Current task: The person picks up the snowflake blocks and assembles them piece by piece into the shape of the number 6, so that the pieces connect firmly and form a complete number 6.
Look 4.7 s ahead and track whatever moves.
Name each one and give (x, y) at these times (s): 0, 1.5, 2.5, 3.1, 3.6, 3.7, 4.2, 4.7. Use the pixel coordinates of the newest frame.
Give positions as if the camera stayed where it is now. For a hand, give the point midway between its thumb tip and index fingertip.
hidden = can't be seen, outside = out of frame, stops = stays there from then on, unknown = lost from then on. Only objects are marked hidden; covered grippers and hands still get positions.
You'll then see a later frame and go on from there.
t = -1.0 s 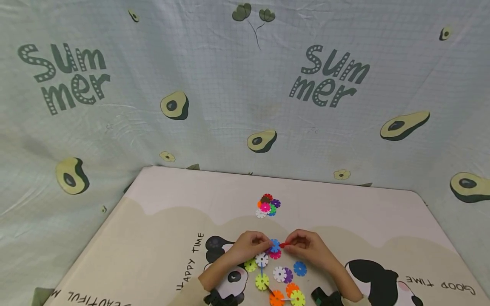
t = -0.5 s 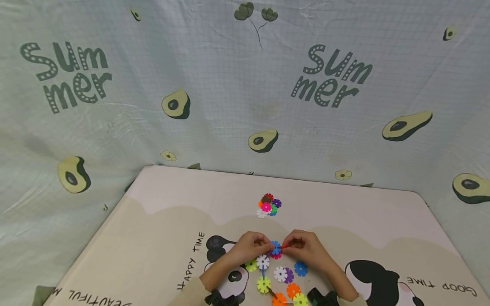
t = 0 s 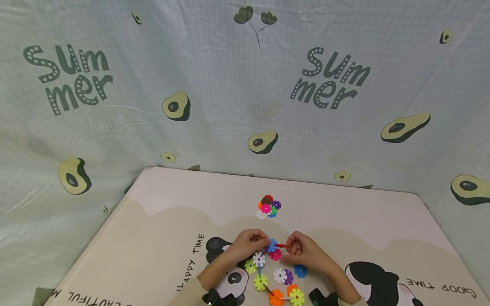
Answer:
multicolored snowflake block chain: (259, 259) (259, 259) (259, 260) (259, 257) (259, 261) (258, 262) (253, 269) (252, 276)
red snowflake block: (281, 246) (279, 245) (279, 245) (277, 239) (276, 241) (274, 242) (266, 244) (266, 250)
white snowflake block: (280, 275) (289, 253) (287, 246) (285, 237) (284, 239) (282, 239) (274, 241) (275, 247)
purple snowflake block: (289, 277) (289, 277) (289, 277) (289, 277) (289, 277) (289, 277) (288, 265) (285, 250)
right hand: (281, 252) (288, 251) (285, 242) (287, 245) (281, 271) (281, 272) (285, 261) (283, 250)

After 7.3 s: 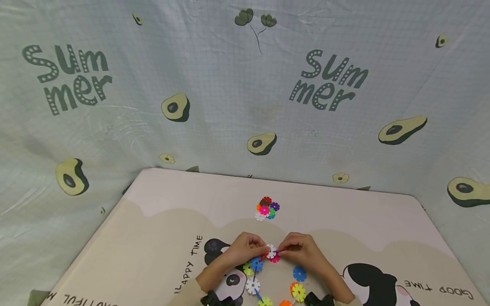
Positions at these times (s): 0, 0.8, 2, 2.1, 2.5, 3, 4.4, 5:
multicolored snowflake block chain: (253, 286) (255, 285) (254, 284) (255, 284) (255, 287) (255, 285) (257, 289) (257, 302)
white snowflake block: (271, 252) (269, 249) (267, 246) (267, 246) (268, 249) (268, 248) (262, 248) (257, 262)
purple snowflake block: (278, 252) (277, 249) (275, 244) (276, 245) (275, 248) (274, 247) (269, 246) (266, 259)
pink snowflake block: (275, 258) (275, 258) (288, 245) (287, 245) (285, 248) (284, 248) (276, 246) (273, 257)
blue snowflake block: (299, 274) (299, 274) (299, 274) (299, 274) (299, 274) (299, 274) (298, 258) (284, 255)
right hand: (275, 251) (272, 256) (286, 246) (285, 247) (282, 250) (280, 249) (293, 256) (280, 254)

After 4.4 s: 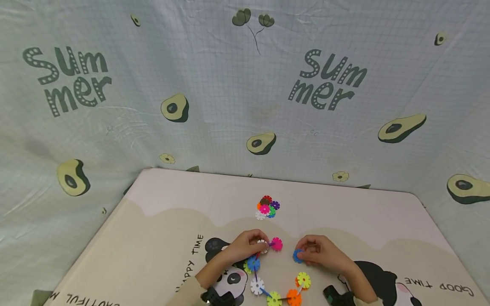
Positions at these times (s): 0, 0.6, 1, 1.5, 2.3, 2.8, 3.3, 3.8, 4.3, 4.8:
multicolored snowflake block chain: (257, 286) (258, 300) (258, 302) stops
white snowflake block: (263, 247) (258, 261) (255, 261) (256, 261) (257, 262) (255, 263) (254, 261) stops
purple snowflake block: (269, 245) (266, 257) (263, 257) (264, 256) (264, 256) (262, 257) (262, 255) (261, 255) (263, 255) (260, 251)
pink snowflake block: (276, 244) (274, 256) (272, 253) (271, 251) (272, 250) (270, 251) (270, 250) (268, 249) (270, 250) (268, 245)
blue snowflake block: (298, 256) (284, 253) (283, 250) (283, 249) (281, 250) (279, 251) (278, 250) (276, 250) (279, 250) (277, 245)
right hand: (293, 254) (280, 252) (280, 249) (279, 250) (279, 252) (278, 254) (276, 253) (274, 252) (276, 254) (280, 268)

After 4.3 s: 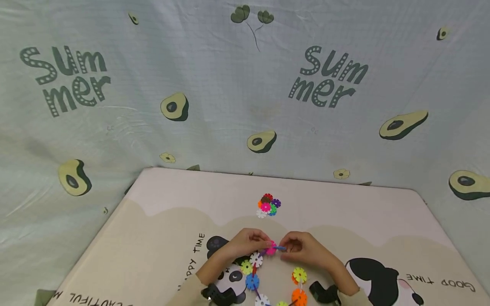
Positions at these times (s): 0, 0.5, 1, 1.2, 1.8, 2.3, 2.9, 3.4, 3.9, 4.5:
orange snowflake block: (296, 278) (296, 278) (298, 272) (298, 272) (299, 263) (290, 247) (288, 246) (289, 245) (287, 245) (284, 240)
right hand: (277, 252) (280, 266) (291, 262) (294, 270) (293, 261) (285, 245) (284, 242) (284, 240) (282, 242) (278, 235)

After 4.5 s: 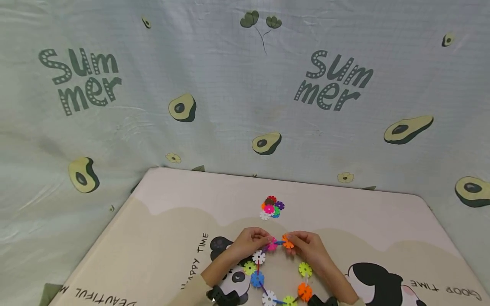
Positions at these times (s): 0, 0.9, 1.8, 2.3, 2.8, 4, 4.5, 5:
multicolored snowflake block chain: (269, 298) (254, 292) (262, 290) (288, 292) (284, 298) (282, 300) (283, 300) (286, 301)
white snowflake block: (259, 257) (247, 250) (251, 249) (263, 261) (260, 266) (255, 274) stops
purple snowflake block: (265, 250) (254, 243) (257, 242) (265, 252) (263, 257) (258, 264) stops
pink snowflake block: (272, 245) (262, 238) (263, 237) (268, 244) (268, 250) (261, 255) stops
blue snowflake block: (279, 243) (270, 237) (270, 235) (275, 240) (276, 248) (269, 250) stops
orange snowflake block: (288, 241) (279, 237) (278, 235) (282, 236) (283, 246) (277, 248) (276, 244) (276, 243)
yellow-green snowflake block: (250, 268) (252, 271) (274, 274) (297, 248) (293, 249) (285, 242) stops
left hand: (268, 239) (259, 232) (261, 227) (266, 235) (272, 238) (273, 244) (272, 240) (272, 239)
right hand: (282, 237) (249, 270) (265, 273) (292, 248) (289, 248) (282, 243) (286, 246) (281, 246)

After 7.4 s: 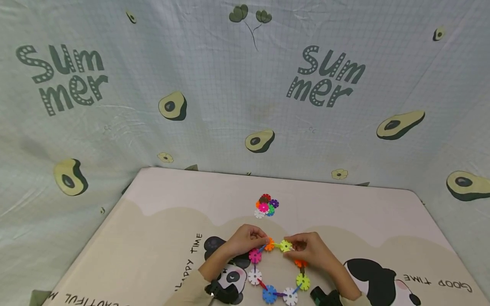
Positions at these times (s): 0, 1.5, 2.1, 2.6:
multicolored snowflake block chain: (290, 297) (261, 274) (248, 274) (243, 275)
white snowflake block: (255, 276) (255, 238) (263, 241) (261, 244)
purple snowflake block: (255, 267) (262, 234) (270, 242) (270, 246)
pink snowflake block: (255, 256) (269, 231) (279, 245) (278, 249)
blue snowflake block: (261, 249) (278, 232) (286, 250) (284, 256)
orange snowflake block: (269, 245) (286, 235) (292, 259) (290, 265)
yellow-green snowflake block: (277, 246) (291, 242) (294, 269) (291, 276)
left hand: (266, 242) (256, 238) (259, 242) (258, 246)
right hand: (280, 247) (289, 245) (288, 240) (265, 209)

